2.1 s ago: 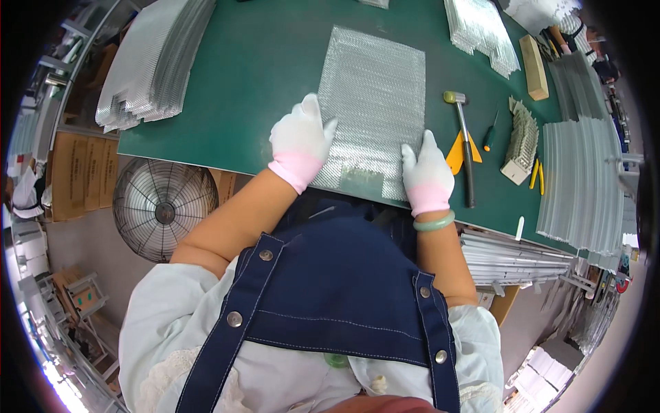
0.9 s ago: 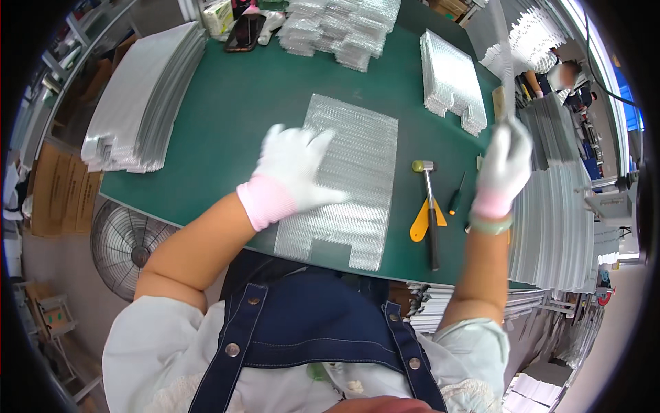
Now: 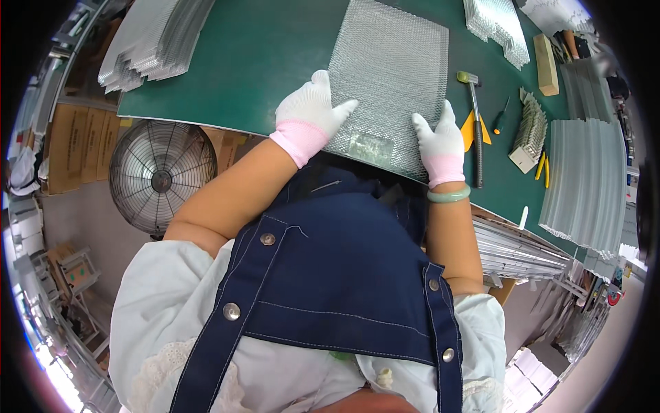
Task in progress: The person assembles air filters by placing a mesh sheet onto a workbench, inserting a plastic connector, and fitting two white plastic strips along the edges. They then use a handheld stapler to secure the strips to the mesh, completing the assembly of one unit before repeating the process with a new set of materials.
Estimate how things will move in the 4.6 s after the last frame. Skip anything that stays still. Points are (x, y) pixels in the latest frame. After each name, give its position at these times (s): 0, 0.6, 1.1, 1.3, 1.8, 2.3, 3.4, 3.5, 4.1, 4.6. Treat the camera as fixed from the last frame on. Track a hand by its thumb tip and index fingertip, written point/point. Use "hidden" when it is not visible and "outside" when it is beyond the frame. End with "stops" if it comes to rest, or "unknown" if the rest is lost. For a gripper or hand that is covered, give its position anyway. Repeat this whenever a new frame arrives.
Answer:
notched metal mesh sheet: (390, 85) (382, 81) (384, 84) (385, 85) (386, 85) (385, 89) (377, 111) (374, 111) (372, 104) (366, 113)
gray-green plastic connector: hidden hidden hidden hidden hidden hidden (507, 198) (507, 202) (400, 179) (409, 188)
left hand: (354, 103)/(320, 78) (349, 96)/(315, 83) (354, 94)/(321, 85) (352, 93)/(322, 70) (356, 124)/(329, 75) (346, 136)/(340, 105) (325, 163)/(316, 171) (329, 154)/(324, 168) (326, 147)/(315, 154) (338, 147)/(344, 151)
right hand: (417, 115)/(448, 101) (416, 105)/(442, 98) (418, 105)/(445, 104) (417, 107)/(441, 112) (415, 117)/(444, 120) (415, 136)/(440, 123) (505, 197)/(513, 185) (506, 197)/(513, 188) (414, 174)/(424, 157) (418, 192)/(433, 179)

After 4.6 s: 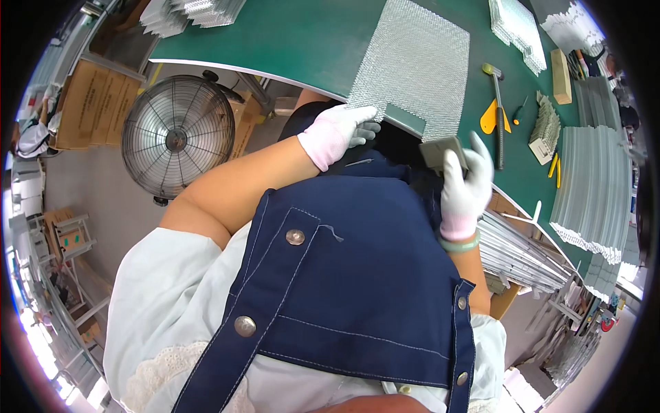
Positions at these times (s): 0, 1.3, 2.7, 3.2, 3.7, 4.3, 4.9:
notched metal mesh sheet: (415, 68) (415, 74) (421, 76) (422, 77) (424, 78) (427, 79) (431, 67)
gray-green plastic connector: (441, 154) (402, 145) (406, 137) (406, 126) (413, 153) (424, 135) (429, 120)
left hand: (376, 108)/(377, 118) (373, 114)/(382, 118) (387, 132)/(380, 148) (411, 108)/(430, 86) unknown
right hand: (450, 157)/(464, 148) (412, 154)/(407, 146) (434, 150)/(414, 151) (404, 133)/(383, 137) (418, 156)/(398, 159) (429, 136)/(410, 136) (490, 248)/(485, 256)

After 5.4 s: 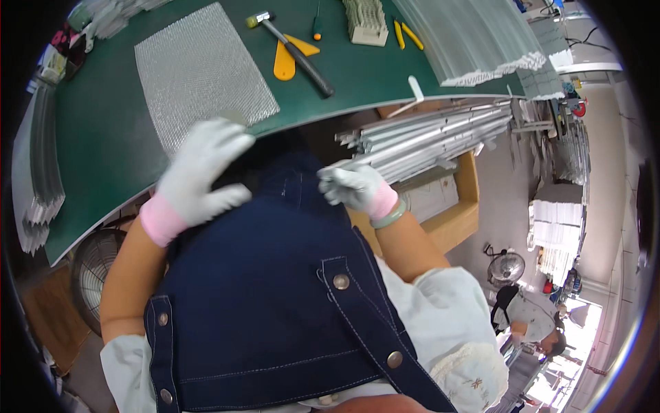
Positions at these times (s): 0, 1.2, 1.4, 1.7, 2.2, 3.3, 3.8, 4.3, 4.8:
long white frame strip: (412, 145) (195, 224) (198, 137) (228, 182) (287, 167) (291, 184) stops
left hand: (245, 198)/(248, 138) (36, 211)/(44, 173) (41, 198)/(56, 162) (42, 188)/(60, 145) (112, 118)/(111, 110) (178, 201)/(183, 202) (174, 205)/(186, 206) (176, 201)/(186, 203) (182, 213)/(189, 208)
right hand: (334, 169)/(320, 176) (408, 106)/(395, 88) (457, 109)/(450, 84) (484, 106)/(468, 76) (272, 110)/(262, 89) (272, 152)/(277, 140) (272, 163)/(275, 168) (271, 158)/(274, 167) (277, 165)/(275, 170)

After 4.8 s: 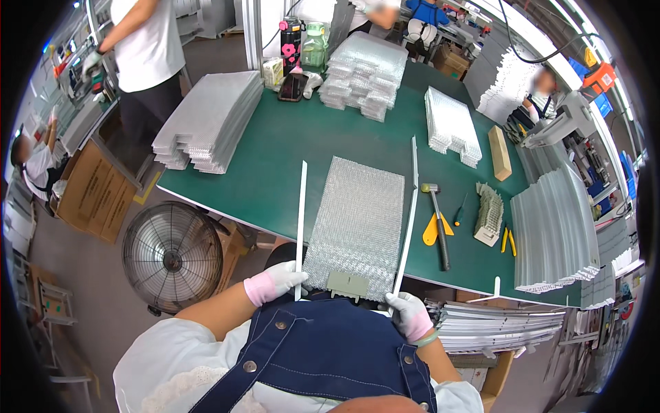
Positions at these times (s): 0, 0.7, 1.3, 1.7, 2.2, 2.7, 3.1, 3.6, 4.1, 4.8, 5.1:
notched metal mesh sheet: (359, 223) (359, 223) (352, 229) (352, 234) (352, 238) (348, 245) (349, 246) (350, 245) (350, 232) (358, 224) (358, 224)
long white frame strip: (390, 312) (386, 298) (391, 294) (390, 295) (394, 294) (389, 295) (389, 295) (382, 295) (388, 296) (385, 306) (386, 308)
left hand: (307, 276)/(310, 277) (316, 254)/(322, 247) (317, 251)/(320, 246) (322, 251)/(327, 248) (328, 249)/(333, 246) (321, 256)/(328, 259) (322, 268)/(326, 257) (322, 249)/(325, 250) (315, 251)/(308, 253) (320, 236)/(325, 238) (321, 233)/(328, 236)
right hand: (388, 295)/(384, 297) (393, 275)/(389, 273) (398, 268)/(393, 266) (393, 271)/(388, 266) (396, 266)/(394, 263) (382, 276)/(373, 275) (382, 278)/(373, 276) (372, 278)/(364, 280) (393, 273)/(386, 273) (385, 285)/(374, 270) (387, 280)/(377, 270)

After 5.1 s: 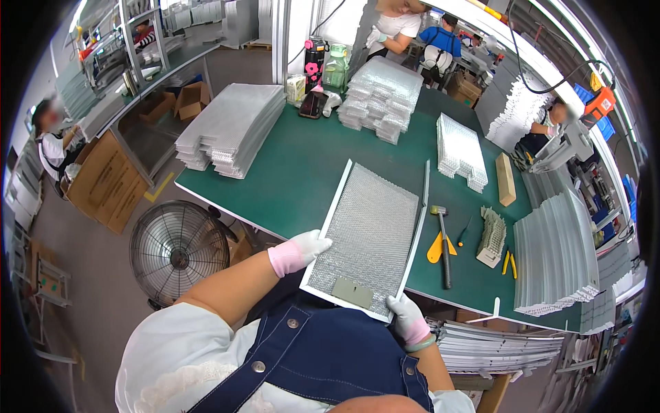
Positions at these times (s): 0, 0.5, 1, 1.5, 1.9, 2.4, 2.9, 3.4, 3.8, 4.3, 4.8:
notched metal mesh sheet: (369, 233) (375, 231) (370, 223) (386, 206) (386, 209) (388, 253) (372, 254) (369, 257) (365, 255) (369, 264) (352, 266)
gray-green plastic connector: (353, 292) (353, 293) (345, 297) (351, 293) (385, 300) (433, 326) (421, 322) (420, 325) (426, 325) hidden hidden
long white frame strip: (388, 319) (391, 324) (386, 327) (392, 319) (437, 311) (476, 305) (463, 297) (463, 303) (469, 301) (433, 234) (403, 224)
left hand: (332, 242)/(338, 246) (336, 227)/(336, 228) (345, 186)/(343, 183) (356, 177)/(356, 173) (342, 192)/(351, 186) (335, 285)/(341, 280) (306, 237)/(303, 222) (317, 224)/(307, 224) (299, 211)/(293, 192) (411, 241)/(412, 222) (376, 220)/(365, 208)
right hand: (391, 292)/(382, 283) (404, 279)/(399, 269) (403, 283)/(400, 269) (413, 274)/(413, 258) (438, 258)/(434, 244) (457, 271)/(447, 261) (448, 263)/(438, 253) (450, 266)/(441, 253) (439, 265)/(433, 259) (439, 255)/(434, 237) (412, 231)/(422, 239)

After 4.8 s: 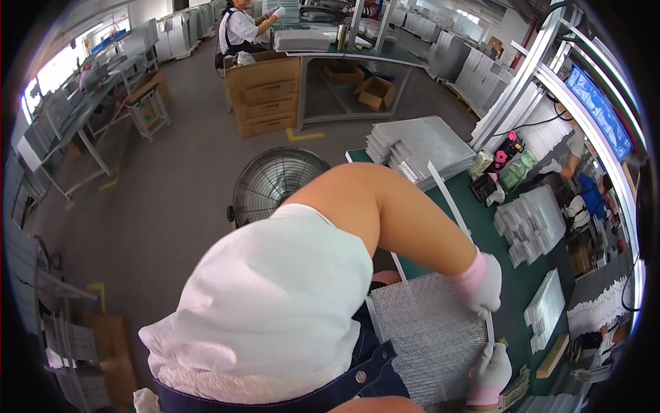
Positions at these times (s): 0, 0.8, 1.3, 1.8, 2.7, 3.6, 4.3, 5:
notched metal mesh sheet: (433, 336) (417, 331) (475, 318) (426, 323) (455, 313) (419, 398) (518, 337) (530, 302)
gray-green plastic connector: hidden (443, 401) (445, 395) (372, 274) (392, 277) (454, 337) (456, 336) (486, 327)
long white frame strip: (490, 336) (470, 319) (521, 354) (341, 303) (372, 310) (466, 369) (466, 359) (492, 352)
left hand: (480, 319)/(478, 304) (448, 274)/(457, 266) (437, 323)/(438, 316) (471, 309)/(464, 297) (490, 282)/(481, 274) (432, 319)/(443, 318) (447, 311)/(451, 305) (554, 267)/(554, 263)
right hand: (490, 345)/(488, 355) (473, 337)/(477, 344) (515, 363)/(505, 367) (415, 400)/(412, 387) outside/(457, 412) (457, 366)/(462, 354) (460, 358)/(468, 351) (560, 329)/(565, 321)

